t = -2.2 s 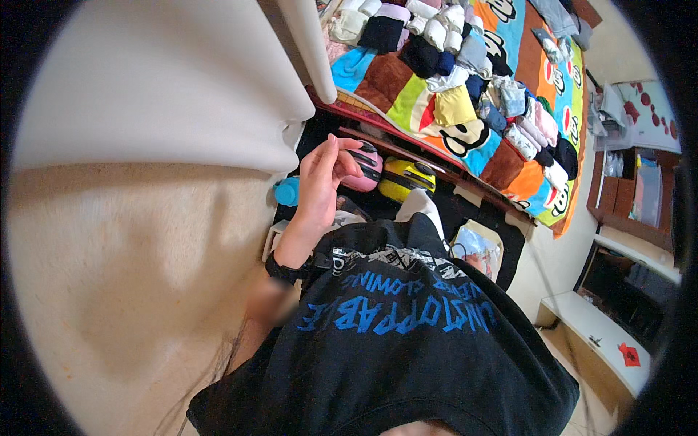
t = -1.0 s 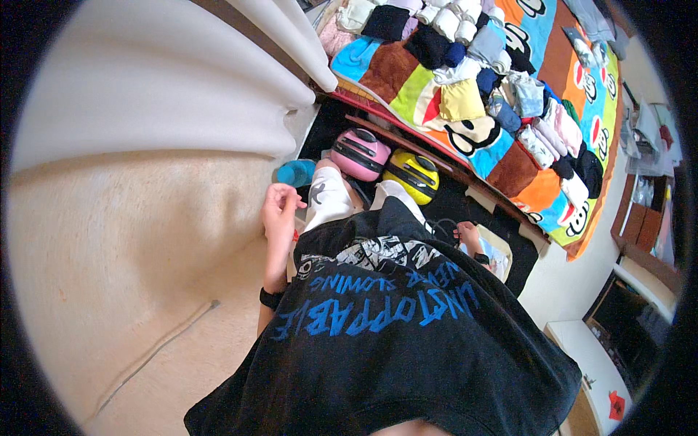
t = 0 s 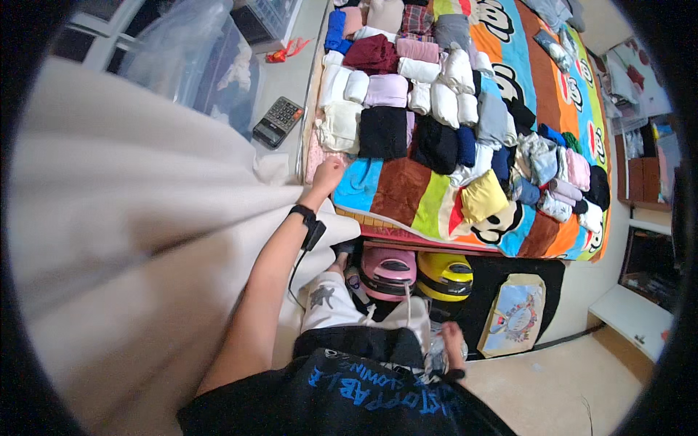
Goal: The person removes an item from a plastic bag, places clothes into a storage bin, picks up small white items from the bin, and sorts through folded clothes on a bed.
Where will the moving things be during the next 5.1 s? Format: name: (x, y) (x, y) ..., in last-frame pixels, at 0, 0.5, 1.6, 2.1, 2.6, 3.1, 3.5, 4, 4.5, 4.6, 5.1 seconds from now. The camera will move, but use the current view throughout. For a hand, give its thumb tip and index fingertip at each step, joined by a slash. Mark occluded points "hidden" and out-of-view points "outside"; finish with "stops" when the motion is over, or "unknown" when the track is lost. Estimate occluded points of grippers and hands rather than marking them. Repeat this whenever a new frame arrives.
cream folded garment: (340, 126) (341, 118) (322, 130) (470, 279) (530, 360) (584, 352) (618, 340) (625, 320) (620, 331) (616, 333) (594, 321)
left hand: (345, 163)/(342, 164) (339, 129)/(342, 132) (326, 128)/(317, 134) (483, 299)/(478, 282) (543, 371)/(548, 354) (594, 360)/(599, 348) (623, 340)/(626, 329) (630, 325)/(633, 310) (624, 336)/(623, 325) (621, 337)/(619, 328) (603, 322)/(600, 308)
right hand: (442, 326)/(441, 328) (397, 377)/(397, 380) (418, 378)/(415, 377) (475, 408)/(476, 404) outside (552, 408)/(556, 410) (617, 354)/(627, 347) (630, 331)/(635, 316) (629, 334)/(631, 320) (626, 334)/(626, 324) (607, 315)/(605, 307)

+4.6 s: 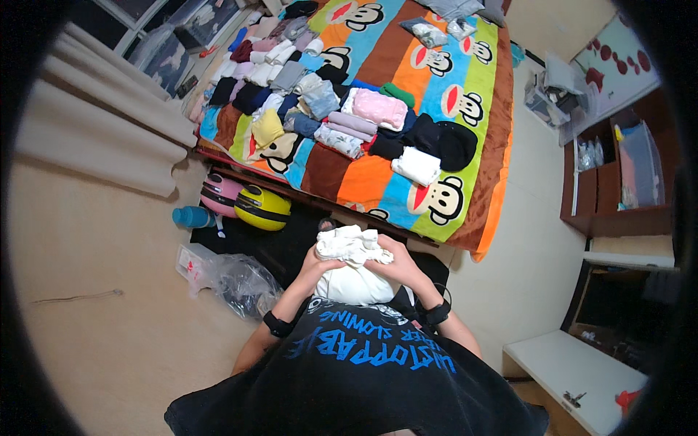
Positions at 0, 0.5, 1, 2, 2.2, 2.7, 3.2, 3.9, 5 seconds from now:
cream folded garment: (353, 263) (274, 201) (253, 183) (258, 149) (241, 132) (237, 126) stops
left hand: (344, 263)/(343, 242) (260, 185)/(267, 172) (238, 168)/(245, 156) (241, 148)/(244, 148) (226, 134)/(231, 135) (226, 129)/(232, 130) (238, 87)/(230, 87) (242, 89)/(240, 88) (246, 93)/(236, 93)
right hand: (365, 264)/(366, 241) (280, 186)/(286, 179) (257, 170)/(265, 166) (302, 125)/(303, 130) (298, 134)/(303, 132) (290, 149)/(302, 142) (283, 144)/(301, 140) (293, 145)/(305, 140) (296, 145)/(304, 144)

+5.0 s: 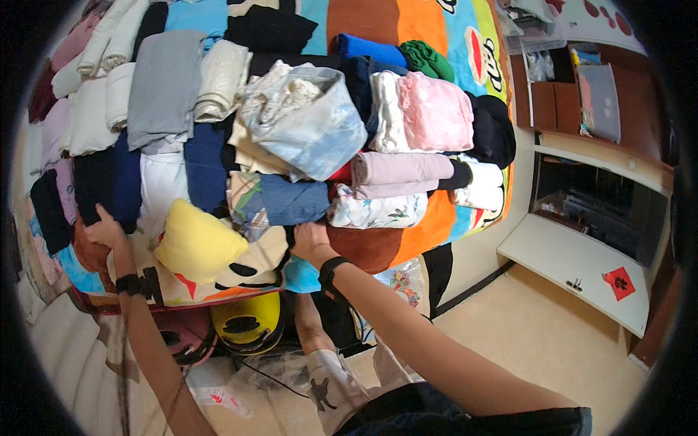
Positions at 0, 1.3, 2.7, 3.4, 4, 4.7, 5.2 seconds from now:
pink and white folded satin clothes: (425, 112) (414, 108) (442, 100) (413, 111) (408, 108) (465, 127) (523, 220)
left hand: (97, 203)/(81, 219) (407, 124)/(381, 104) (474, 160)/(478, 121) (413, 128)/(383, 109) (433, 108)/(391, 94) (516, 148)/(516, 123) (545, 216)/(554, 199)
right hand: (291, 249)/(299, 232) (425, 145)/(435, 111) (440, 140)/(436, 125) (423, 150)/(434, 112) (410, 152)/(420, 113) (502, 142)/(497, 129) (525, 208)/(524, 199)

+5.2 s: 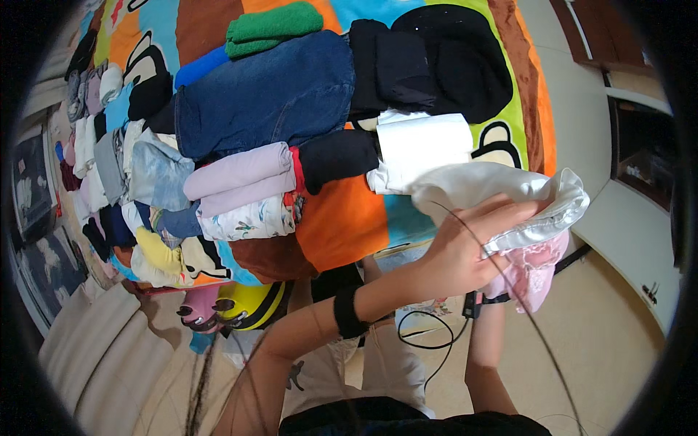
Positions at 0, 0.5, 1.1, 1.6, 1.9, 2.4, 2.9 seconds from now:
pink and white folded satin clothes: (518, 229) (570, 215) (463, 158) (454, 164) stops
left hand: (501, 248)/(531, 205) (557, 230)/(561, 197) (434, 186)/(388, 153) (239, 181)/(231, 167) (243, 176)/(236, 160) stops
right hand: (507, 211)/(517, 189) (558, 203)/(565, 187) (527, 138)/(538, 115) (275, 75)/(277, 56) (246, 89)/(251, 54) (249, 89)/(265, 50) (238, 117)/(241, 79)

